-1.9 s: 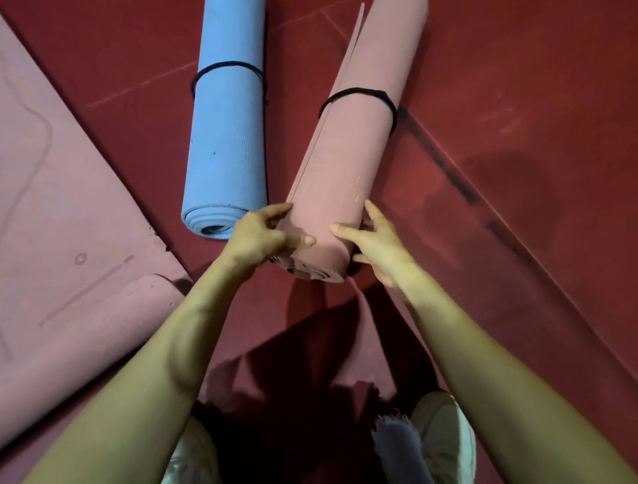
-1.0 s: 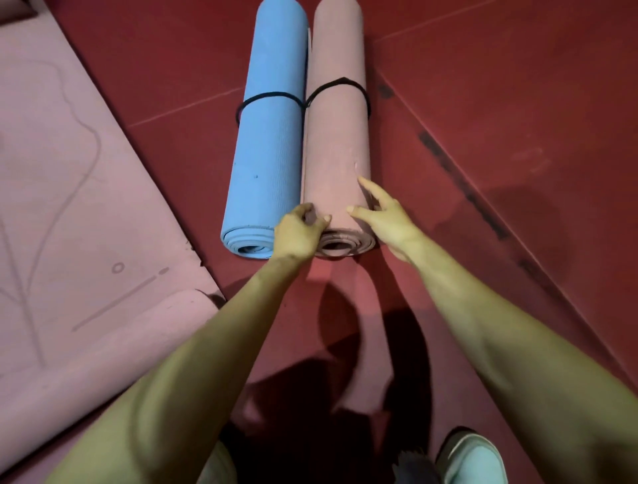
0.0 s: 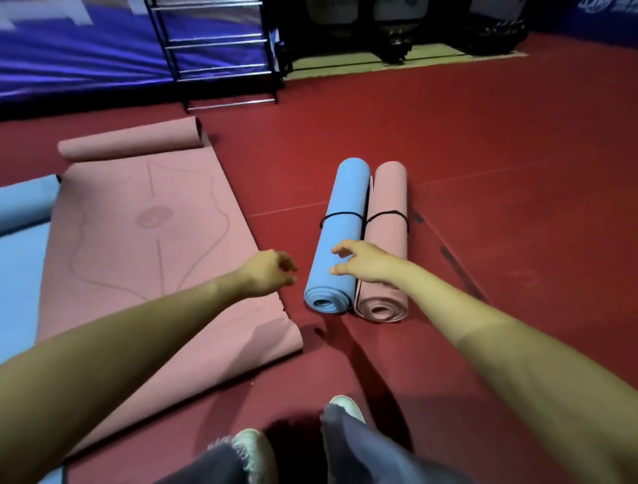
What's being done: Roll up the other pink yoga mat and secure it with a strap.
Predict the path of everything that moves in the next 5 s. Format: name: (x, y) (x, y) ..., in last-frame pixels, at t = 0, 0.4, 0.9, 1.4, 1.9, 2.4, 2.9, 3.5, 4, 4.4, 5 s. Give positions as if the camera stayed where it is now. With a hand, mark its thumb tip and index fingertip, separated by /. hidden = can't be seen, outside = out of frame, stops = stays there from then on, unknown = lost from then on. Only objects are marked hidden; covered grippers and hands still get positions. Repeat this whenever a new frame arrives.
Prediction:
pink yoga mat with line pattern: (158, 254) (158, 254) (156, 299) (160, 311) (169, 315) (172, 328) (170, 333) (174, 331) (176, 329) (174, 327) (175, 321)
left hand: (294, 277)/(294, 269) (260, 312)/(263, 302) (197, 371)/(195, 367) (219, 366)/(210, 350) (188, 398)/(183, 383) (189, 427)/(190, 412) (194, 436)/(195, 425) (194, 432)/(189, 423) (184, 421)/(186, 419) (183, 425)/(175, 416) (178, 413)/(169, 418)
right hand: (330, 270)/(332, 250) (282, 316)/(279, 297) (252, 367)/(239, 338) (275, 331)/(267, 315) (258, 367)/(250, 348) (257, 386)/(260, 374) (260, 400)/(261, 390) (263, 392)/(262, 384) (259, 380)/(257, 377) (255, 384)/(261, 378) (250, 364)/(251, 352)

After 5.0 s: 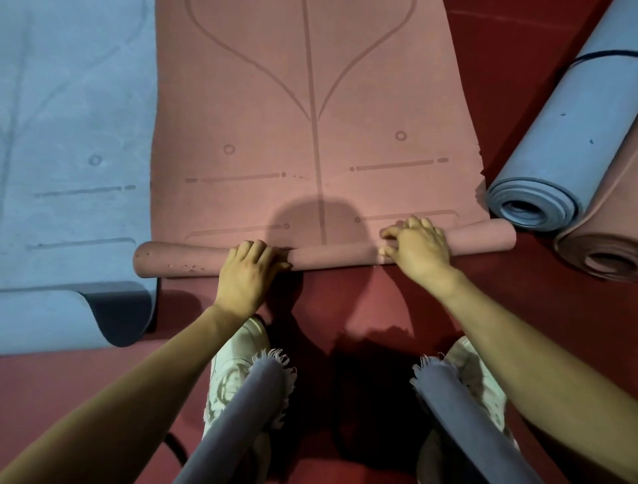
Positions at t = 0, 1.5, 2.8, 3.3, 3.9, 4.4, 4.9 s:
pink yoga mat with line pattern: (317, 142) (316, 119) (297, 129) (292, 125) (292, 125) (293, 118) (292, 108)
left hand: (285, 260)/(271, 257) (276, 227)/(261, 225) (255, 246)/(245, 236) (249, 228)/(236, 226) (250, 230)/(242, 221) (253, 212)/(240, 208) (253, 215)/(237, 200)
right hand: (381, 242)/(383, 226) (381, 237)/(381, 227) (365, 254)/(361, 233) (360, 226)/(361, 216) (356, 232)/(358, 216) (355, 222)/(360, 209) (350, 212)/(354, 193)

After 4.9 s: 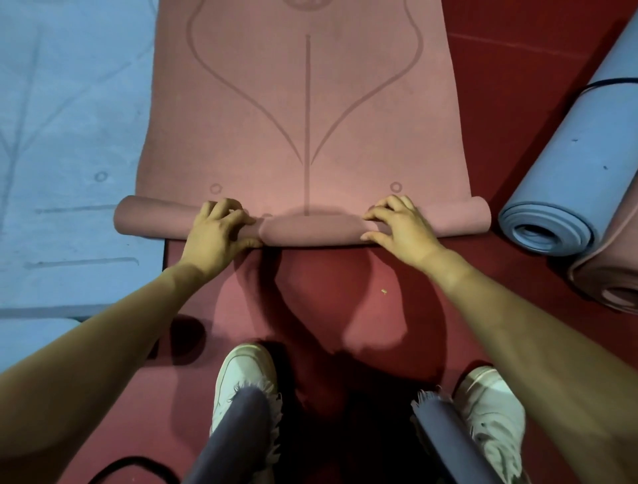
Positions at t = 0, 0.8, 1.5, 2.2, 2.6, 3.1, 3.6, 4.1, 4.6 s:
pink yoga mat with line pattern: (306, 132) (306, 109) (308, 94) (307, 82) (307, 83) (312, 91) (318, 133) (319, 128) (318, 120)
left hand: (263, 239)/(246, 220) (256, 203)/(241, 204) (271, 202)/(261, 191) (269, 207)/(256, 175) (269, 196)/(258, 174) (274, 210)/(265, 191) (275, 261)/(271, 238) (273, 233)/(261, 219) (280, 237)/(266, 213)
right hand: (362, 237)/(366, 217) (366, 235)/(371, 210) (363, 220)/(370, 196) (361, 205)/(364, 178) (363, 207)/(355, 169) (373, 215)/(365, 182) (378, 267)/(376, 232) (378, 239)/(375, 218) (370, 236)/(368, 211)

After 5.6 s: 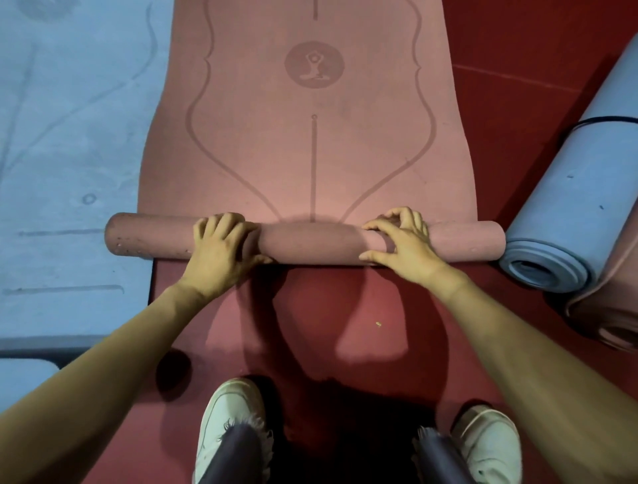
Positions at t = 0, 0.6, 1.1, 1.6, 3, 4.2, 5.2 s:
pink yoga mat with line pattern: (313, 140) (314, 132) (314, 125) (314, 114) (315, 159) (316, 141) (308, 164)
left hand: (273, 253)/(252, 227) (269, 227)/(252, 219) (269, 235)/(257, 215) (271, 216)/(262, 194) (270, 294)/(259, 263) (271, 262)/(256, 233) (250, 296)/(237, 258)
right hand: (360, 253)/(364, 224) (355, 252)/(363, 220) (359, 228)/(364, 195) (361, 233)/(361, 191) (366, 297)/(359, 252) (366, 262)/(360, 223) (350, 304)/(348, 263)

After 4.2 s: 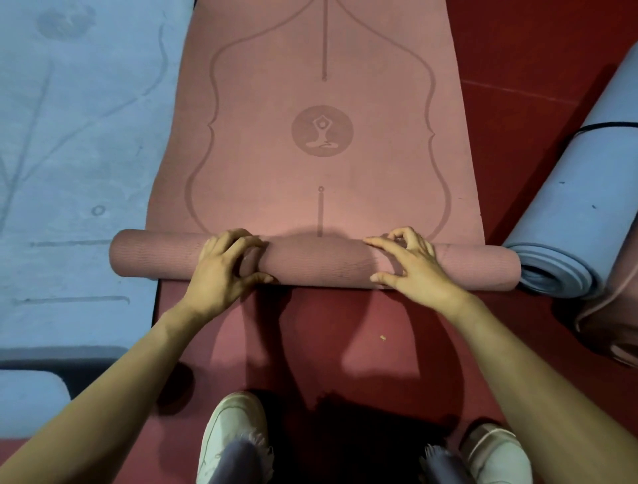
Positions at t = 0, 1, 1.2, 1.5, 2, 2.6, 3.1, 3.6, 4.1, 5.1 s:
pink yoga mat with line pattern: (321, 155) (313, 177) (312, 174) (313, 168) (313, 160) (315, 147) (314, 138) (315, 135) (314, 136) (315, 179)
left hand: (275, 275)/(261, 245) (254, 309)/(242, 270) (256, 296)/(243, 263) (254, 269)/(241, 244) (252, 247)/(249, 244) (278, 252)/(260, 225) (278, 237)/(263, 216) (277, 253)/(270, 209) (277, 250)/(269, 212) (273, 310)/(259, 267)
right hand: (370, 275)/(365, 236) (354, 317)/(352, 275) (354, 303)/(361, 262) (356, 278)/(360, 250) (356, 272)/(355, 238) (358, 240)/(357, 226) (354, 248)/(358, 223) (359, 261)/(356, 214) (359, 258)/(353, 212) (361, 316)/(363, 267)

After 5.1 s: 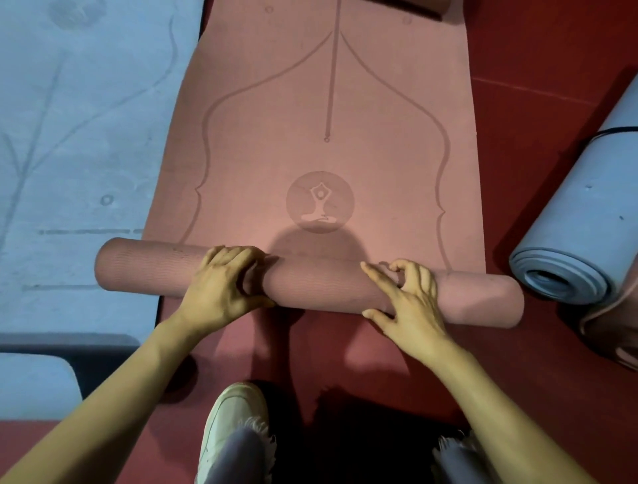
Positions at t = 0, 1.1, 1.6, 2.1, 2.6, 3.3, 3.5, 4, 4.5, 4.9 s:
pink yoga mat with line pattern: (322, 173) (324, 143) (327, 144) (328, 137) (327, 130) (328, 167) (328, 177) (328, 172) (327, 162) (327, 153)
left hand: (277, 303)/(264, 259) (271, 246)/(261, 236) (268, 247)/(261, 226) (271, 258)/(261, 217) (277, 249)/(267, 208) (277, 307)/(269, 259) (276, 320)/(265, 273) (273, 299)/(260, 257) (270, 271)/(262, 245) (280, 280)/(265, 242)
right hand: (364, 311)/(367, 262) (385, 265)/(389, 243) (388, 262)/(393, 241) (376, 265)/(382, 229) (370, 262)/(378, 211) (380, 319)/(379, 265) (379, 335)/(380, 279) (375, 313)/(382, 263) (382, 288)/(384, 255) (379, 280)/(384, 253)

